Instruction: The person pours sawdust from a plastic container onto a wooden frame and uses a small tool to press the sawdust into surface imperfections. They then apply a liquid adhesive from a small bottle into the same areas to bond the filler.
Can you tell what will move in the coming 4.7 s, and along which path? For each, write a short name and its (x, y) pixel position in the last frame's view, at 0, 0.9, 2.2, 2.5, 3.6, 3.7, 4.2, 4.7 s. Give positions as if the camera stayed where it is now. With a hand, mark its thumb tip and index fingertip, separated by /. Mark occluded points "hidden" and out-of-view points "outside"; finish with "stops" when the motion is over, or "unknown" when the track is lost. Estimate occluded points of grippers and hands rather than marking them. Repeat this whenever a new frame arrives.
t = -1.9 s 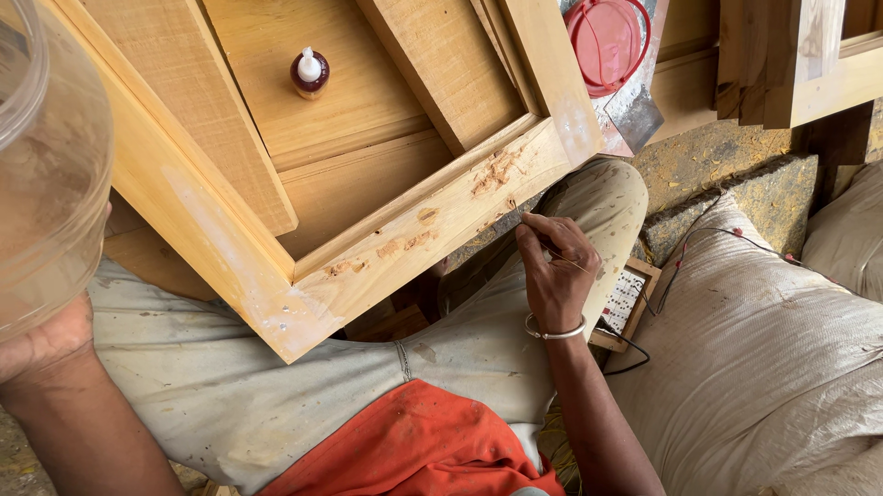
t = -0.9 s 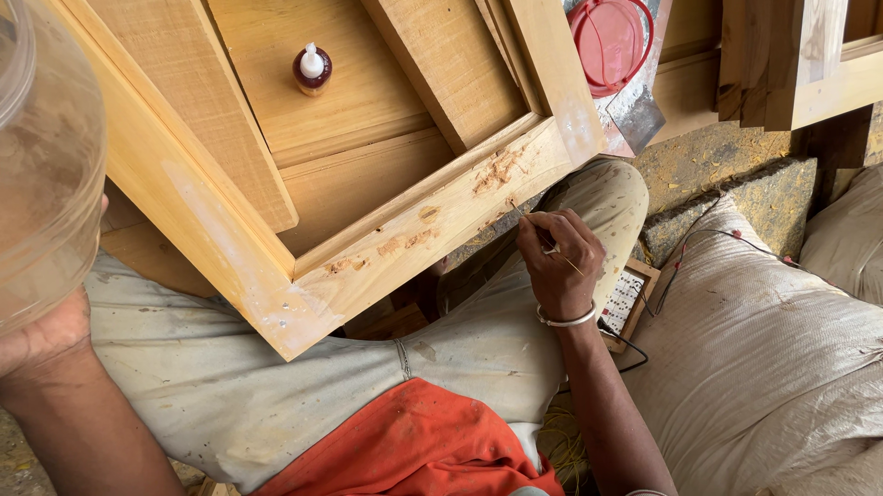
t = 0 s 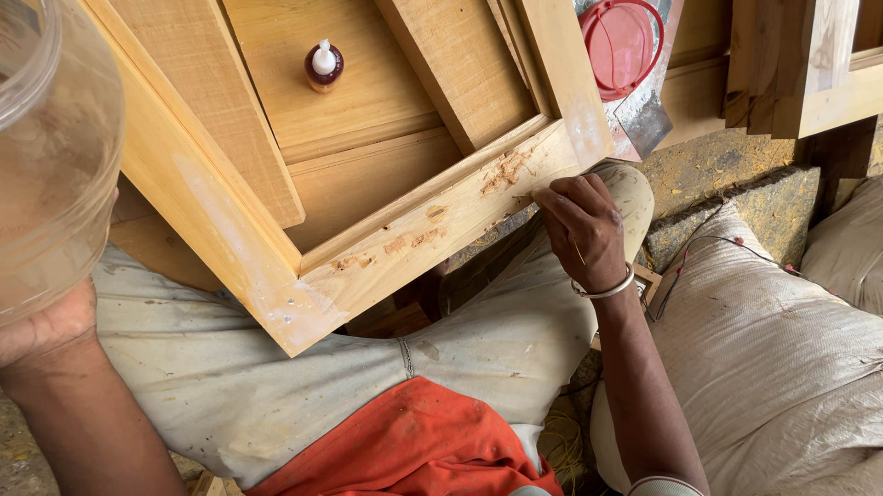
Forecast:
thin wooden stick: (568, 234) (551, 242) (558, 237) (559, 240) (577, 219) (578, 221) (589, 227) (556, 258)
left hand: outside outside/(1, 193) outside outside outside stops
right hand: (540, 202)/(538, 191) (529, 218)/(534, 218) (538, 218)/(539, 223) (536, 218)/(538, 223) (537, 194)/(534, 188) (537, 196)/(535, 189) (544, 196)/(548, 192) (531, 217)/(538, 216)

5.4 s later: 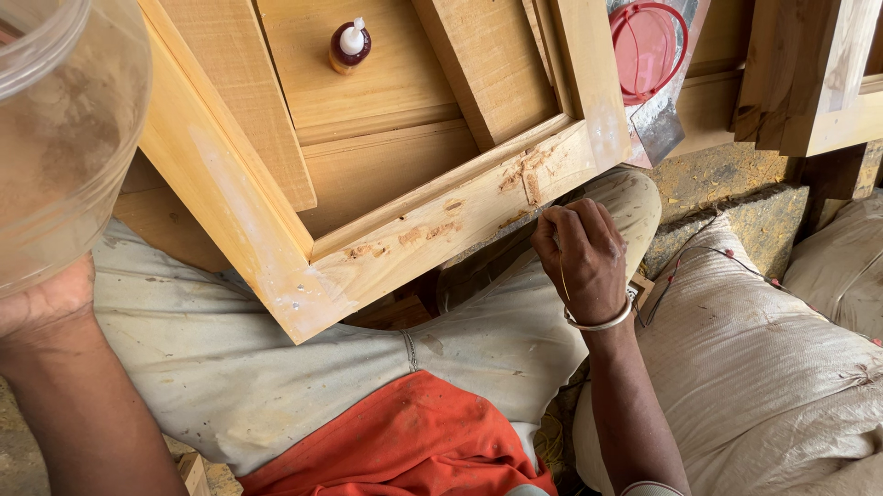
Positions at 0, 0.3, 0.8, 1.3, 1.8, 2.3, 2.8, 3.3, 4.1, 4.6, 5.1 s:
clear plastic jar of sawdust: (58, 130) (55, 121) (58, 123) (62, 123) (51, 121) outside outside outside outside outside (6, 92)
thin wooden stick: (560, 263) (586, 254) (570, 249) (579, 245) (587, 234) (599, 206) (606, 203) (554, 245) (572, 210) (562, 217) (569, 222)
left hand: outside outside outside/(7, 156) outside/(13, 163) outside outside outside outside outside outside outside
right hand: (546, 216)/(552, 217) (549, 215)/(556, 212) (542, 213)/(547, 215) (548, 211)/(551, 213) (564, 203)/(567, 205) (582, 176)/(585, 174) (606, 191)/(609, 185) (535, 211)/(538, 204) (553, 188)/(564, 184) (537, 202)/(552, 178) (537, 194)/(545, 175)

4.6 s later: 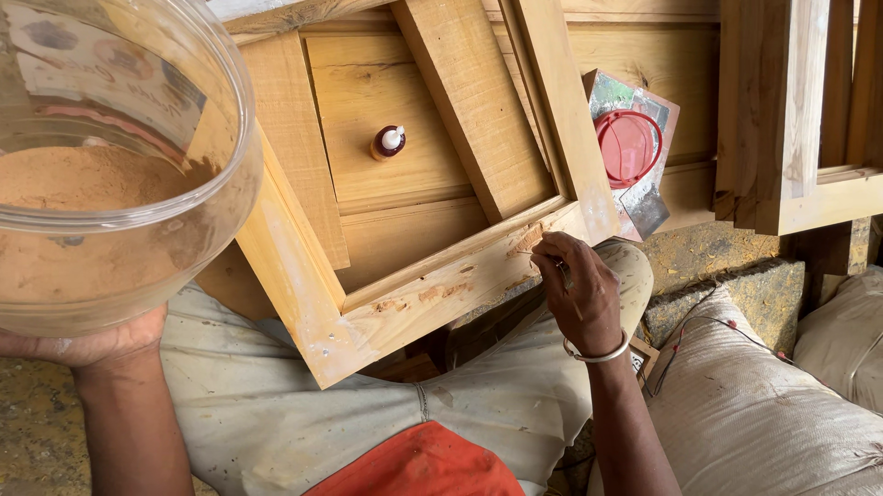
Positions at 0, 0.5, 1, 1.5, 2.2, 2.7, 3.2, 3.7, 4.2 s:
clear plastic jar of sawdust: (108, 158) (113, 165) (114, 168) (112, 169) (109, 165) (110, 165) (116, 163) (106, 170) (72, 188)
thin wooden stick: (557, 271) (563, 275) (556, 274) (559, 270) (563, 267) (567, 265) (569, 263) (569, 263) (603, 260)
left hand: outside/(37, 177) outside/(28, 178) outside/(21, 178) outside/(31, 177) outside/(36, 174) outside/(35, 174) outside/(41, 180) outside/(14, 179) outside/(45, 151)
right hand: (534, 257)/(547, 236) (534, 250)/(541, 234) (532, 249)/(536, 234) (534, 246)/(539, 233) (534, 244)/(542, 232) (535, 243)/(542, 232) (534, 243)/(543, 231) (546, 246)/(552, 236) (590, 244)/(592, 239)

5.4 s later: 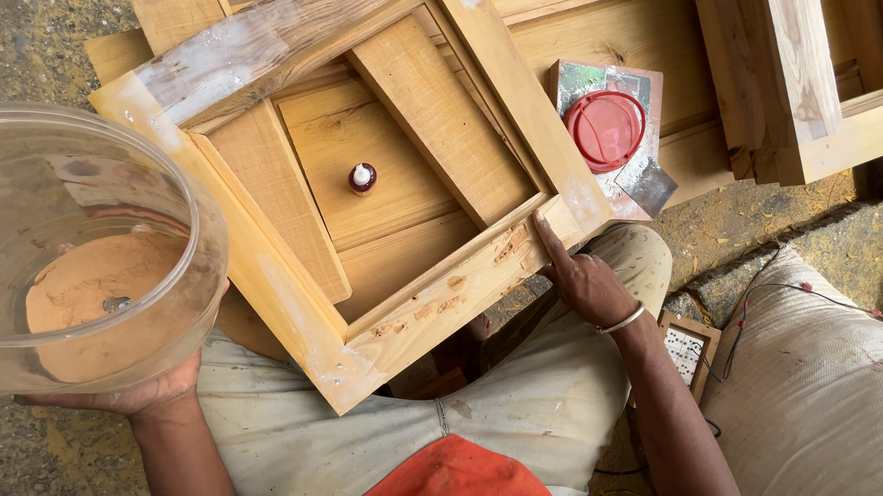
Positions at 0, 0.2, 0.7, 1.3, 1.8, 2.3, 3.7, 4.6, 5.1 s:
clear plastic jar of sawdust: (94, 251) (88, 251) (83, 259) (76, 269) (72, 261) (91, 266) (83, 258) outside outside
left hand: outside/(54, 265) outside/(53, 268) (26, 387)/(56, 270) (19, 374)/(48, 274) (5, 384)/(47, 260) (35, 363)/(55, 239) (5, 383)/(51, 270) (597, 106)/(571, 62) (362, 232)/(332, 191)
right hand: (545, 267)/(543, 215) (538, 270)/(529, 219) (496, 300)/(481, 249) (493, 307)/(513, 245) (497, 296)/(522, 211) (443, 345)/(456, 246) (378, 203)/(369, 141) (847, 154)/outside (681, 23)/outside

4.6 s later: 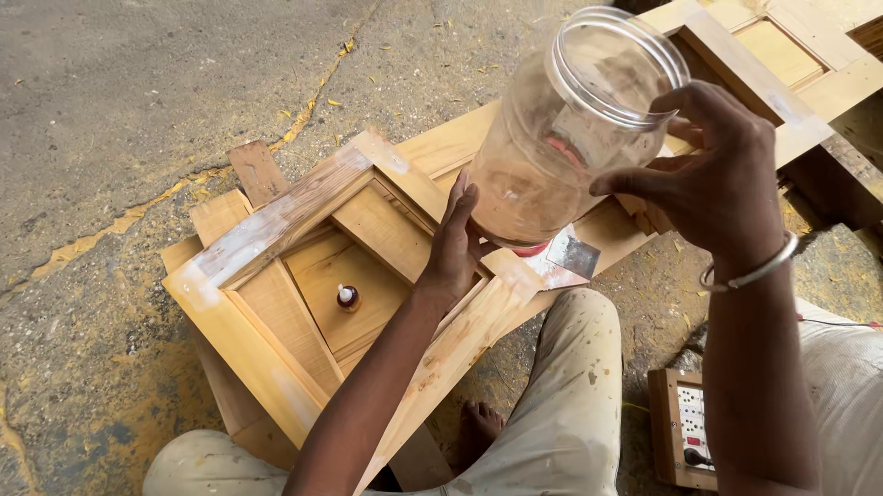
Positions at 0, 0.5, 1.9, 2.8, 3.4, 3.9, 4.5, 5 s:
clear plastic jar of sawdust: (568, 131) (570, 107) (525, 136) (525, 136) hidden hidden hidden hidden
small dark red glue bottle with white nozzle: (348, 298) (348, 298) (492, 315) (515, 306) stops
left hand: (471, 195)/(468, 174) (352, 321)/(327, 296) (466, 300)/(466, 288) (327, 280)/(322, 276) (308, 310)/(302, 307) (299, 308)/(296, 303) stops
right hand: (591, 180)/(640, 109) (557, 127)/(598, 93) (498, 324)/(484, 295) (515, 315)/(505, 285) (512, 307)/(496, 288) (518, 306)/(497, 290) stops

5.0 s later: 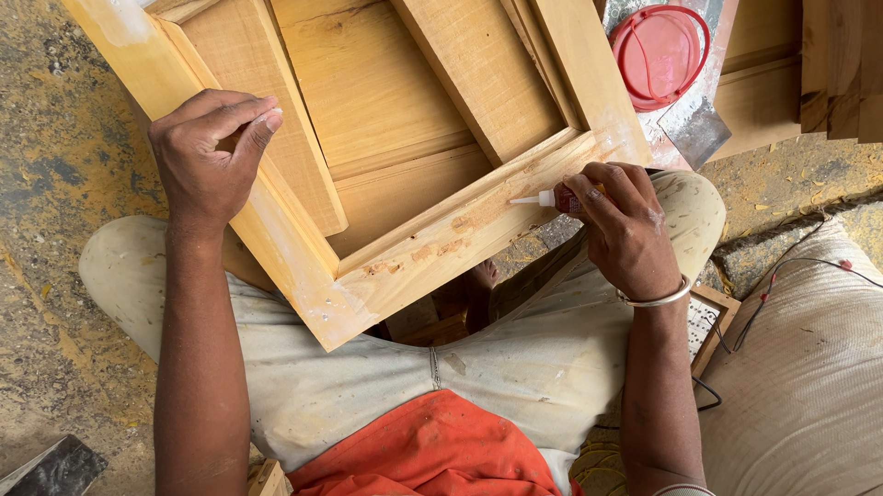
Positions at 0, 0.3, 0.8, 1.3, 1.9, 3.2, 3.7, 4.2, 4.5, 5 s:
right hand: (587, 208)/(568, 177) (585, 209)/(567, 177) (587, 211)/(568, 177) (587, 211)/(567, 178) (585, 209)/(567, 176) (597, 204)/(577, 173) (600, 206)/(578, 172) stops

